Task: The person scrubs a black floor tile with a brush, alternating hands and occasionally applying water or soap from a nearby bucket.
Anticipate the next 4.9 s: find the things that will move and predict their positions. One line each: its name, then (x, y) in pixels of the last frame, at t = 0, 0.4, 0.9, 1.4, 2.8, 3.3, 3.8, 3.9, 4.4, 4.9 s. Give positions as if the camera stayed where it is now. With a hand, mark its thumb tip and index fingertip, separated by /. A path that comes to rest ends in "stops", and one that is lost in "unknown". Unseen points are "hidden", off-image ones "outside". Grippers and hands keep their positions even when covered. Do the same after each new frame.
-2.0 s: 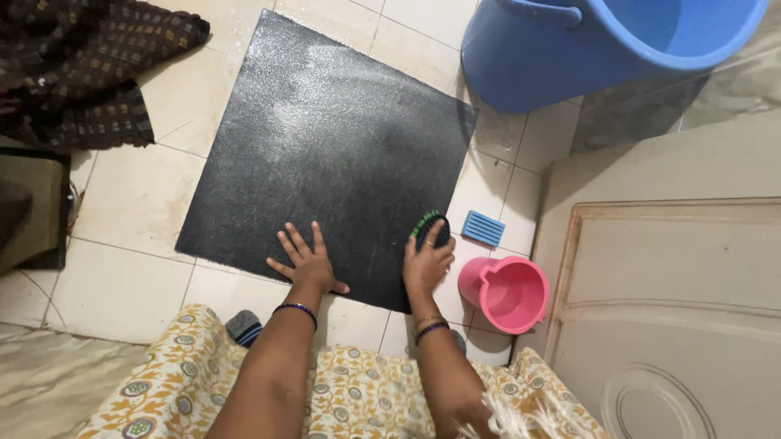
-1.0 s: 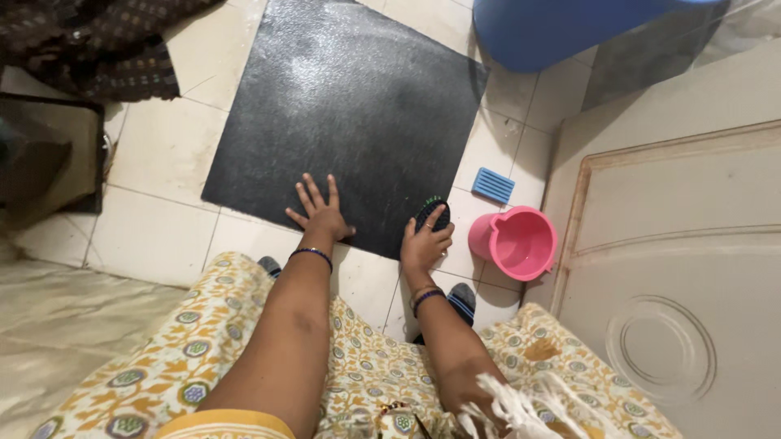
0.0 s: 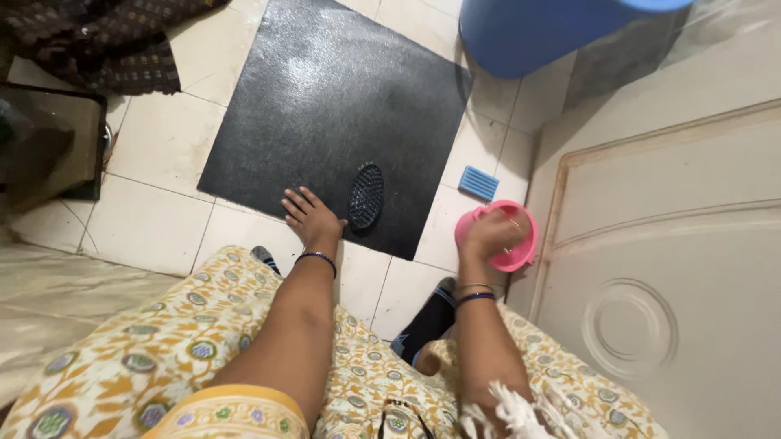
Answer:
black scrub brush with green bristles: (366, 198) (366, 198) (366, 198) (373, 192) (364, 158) (339, 131) (412, 139) (423, 100) (361, 200) (374, 210)
left hand: (345, 221)/(299, 189) (343, 229)/(311, 188) (341, 230)/(307, 189) (342, 229)/(307, 185) (345, 241)/(300, 181) stops
right hand: (486, 209)/(515, 211) (515, 224)/(509, 219) (411, 104)/(416, 131) (352, 186)/(390, 168) (362, 174)/(352, 147) (338, 155)/(328, 121) (401, 161)/(397, 131) (414, 123)/(414, 91) (361, 217)/(350, 189) (509, 225)/(506, 224)

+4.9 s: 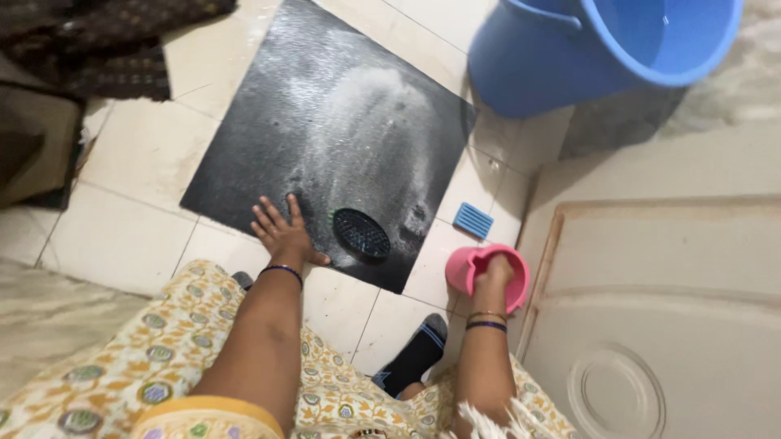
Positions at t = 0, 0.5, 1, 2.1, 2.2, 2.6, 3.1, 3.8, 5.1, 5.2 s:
black scrub brush with green bristles: (361, 234) (361, 234) (361, 234) (320, 196) (338, 244) (407, 141) (357, 261) (432, 173) (359, 258) (383, 229)
left hand: (328, 263)/(286, 195) (326, 262)/(285, 195) (323, 260)/(285, 198) (323, 267)/(281, 199) (322, 269)/(282, 200) (324, 270)/(283, 201) (324, 270)/(282, 200) (326, 271)/(284, 202) (331, 264)/(285, 202) (327, 234)/(285, 195)
right hand: (497, 251)/(494, 249) (422, 165)/(419, 181) (259, 166)/(251, 165) (318, 212)/(318, 176) (336, 255)/(334, 221) (391, 155)/(400, 126) (350, 270)/(357, 240) (416, 181)/(436, 158) (353, 276)/(356, 245) (374, 241)/(388, 213)

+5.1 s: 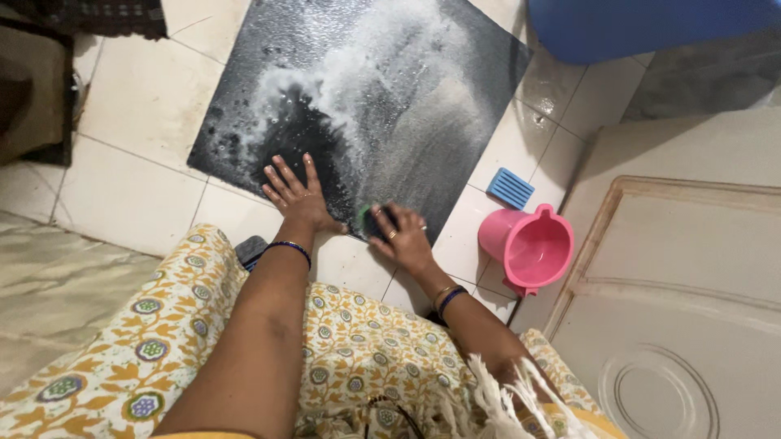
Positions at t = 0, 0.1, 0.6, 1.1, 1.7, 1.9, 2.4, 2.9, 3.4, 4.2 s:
black scrub brush with green bristles: (379, 222) (408, 193) (469, 161) (408, 222) (471, 108) (440, 160) (412, 169) (381, 140) (405, 98) (377, 196)
left hand: (349, 226)/(301, 156) (345, 194)/(299, 149) (440, 262)/(439, 230) (351, 169)/(286, 128) (349, 176)/(284, 132) (349, 177)/(285, 133) (348, 175)/(285, 133) (340, 159)/(287, 132) (338, 151)/(288, 132) (345, 157)/(291, 132)
right hand: (373, 240)/(377, 208) (396, 205)/(414, 174) (462, 163)/(494, 141) (398, 235)/(406, 204) (451, 120)/(480, 90) (422, 171)/(444, 141) (401, 189)/(408, 154) (365, 159)/(384, 122) (388, 121)/(396, 83) (370, 214)/(367, 185)

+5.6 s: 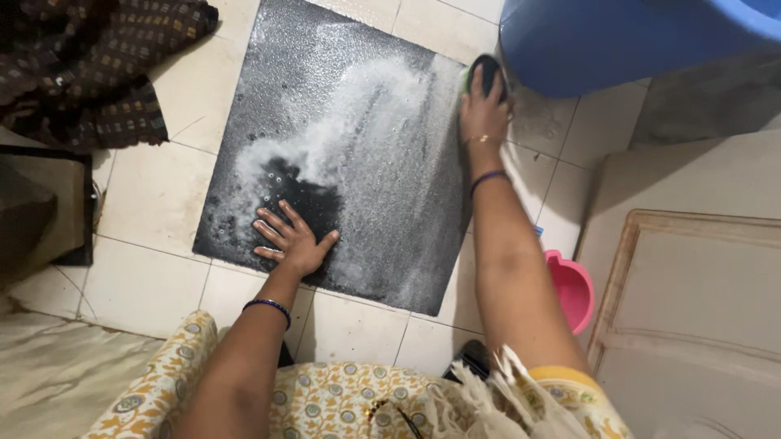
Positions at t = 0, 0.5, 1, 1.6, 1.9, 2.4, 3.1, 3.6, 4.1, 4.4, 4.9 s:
black scrub brush with green bristles: (484, 82) (455, 215) (504, 105) (445, 254) (465, 186) (431, 176) (430, 83) (371, 285) (439, 66) (374, 169) (404, 161)
left hand: (338, 236)/(279, 204) (342, 234)/(284, 201) (340, 234)/(281, 201) (341, 233)/(282, 200) (342, 232)/(283, 200) (342, 231)/(283, 200) (343, 233)/(285, 202) (341, 231)/(282, 199) (343, 230)/(284, 200) (335, 216)/(286, 199) (334, 213)/(284, 199)
right hand: (464, 100)/(481, 69) (434, 221)/(455, 197) (482, 116)/(503, 91) (424, 259)/(443, 237) (446, 197)/(464, 174) (416, 203)/(423, 173) (417, 111)/(421, 77) (371, 304)/(356, 284) (424, 95)/(422, 61) (364, 197)/(357, 167) (409, 187)/(395, 164)

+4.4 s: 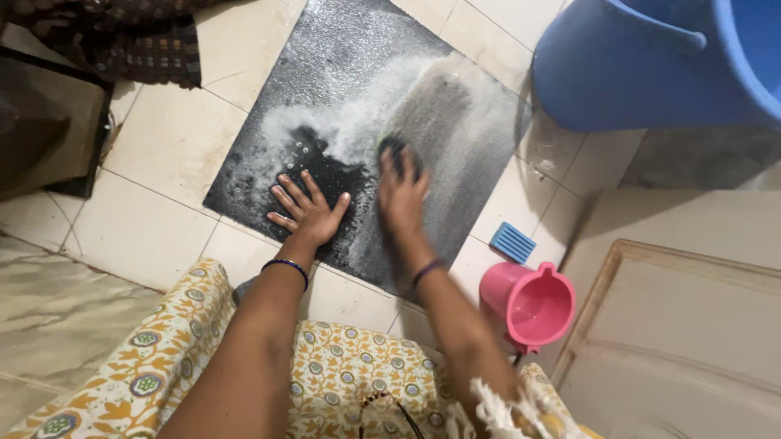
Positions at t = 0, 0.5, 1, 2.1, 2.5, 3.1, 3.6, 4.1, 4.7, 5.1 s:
black scrub brush with green bristles: (397, 159) (425, 157) (444, 169) (465, 214) (397, 230) (383, 152) (357, 231) (373, 232) (374, 206) (263, 171)
left hand: (349, 198)/(302, 173) (349, 195)/(300, 173) (351, 197)/(300, 174) (353, 196)/(301, 171) (353, 196)/(300, 170) (351, 196)/(301, 173) (370, 214)/(315, 206) (382, 247)/(370, 204) (390, 222)/(373, 188) (282, 172)/(249, 147)
right hand: (382, 184)/(382, 153) (424, 182)/(416, 158) (428, 194)/(437, 168) (447, 230)/(460, 206) (392, 244)/(390, 222) (372, 178)/(370, 152) (399, 248)/(412, 228) (402, 253)/(425, 231) stops

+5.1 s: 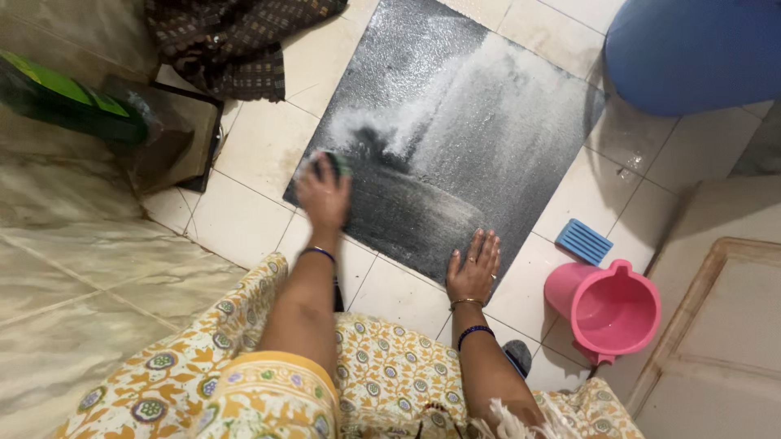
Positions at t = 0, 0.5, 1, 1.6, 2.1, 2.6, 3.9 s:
black scrub brush with green bristles: (330, 171) (435, 196) (337, 134) (459, 156) (311, 170) (482, 131) (532, 136)
left hand: (346, 171)/(318, 150) (454, 210)/(441, 177) (358, 143)/(327, 117) (478, 166)/(457, 130) (330, 165)/(289, 165) (495, 149)/(476, 114) (527, 151)/(535, 117)

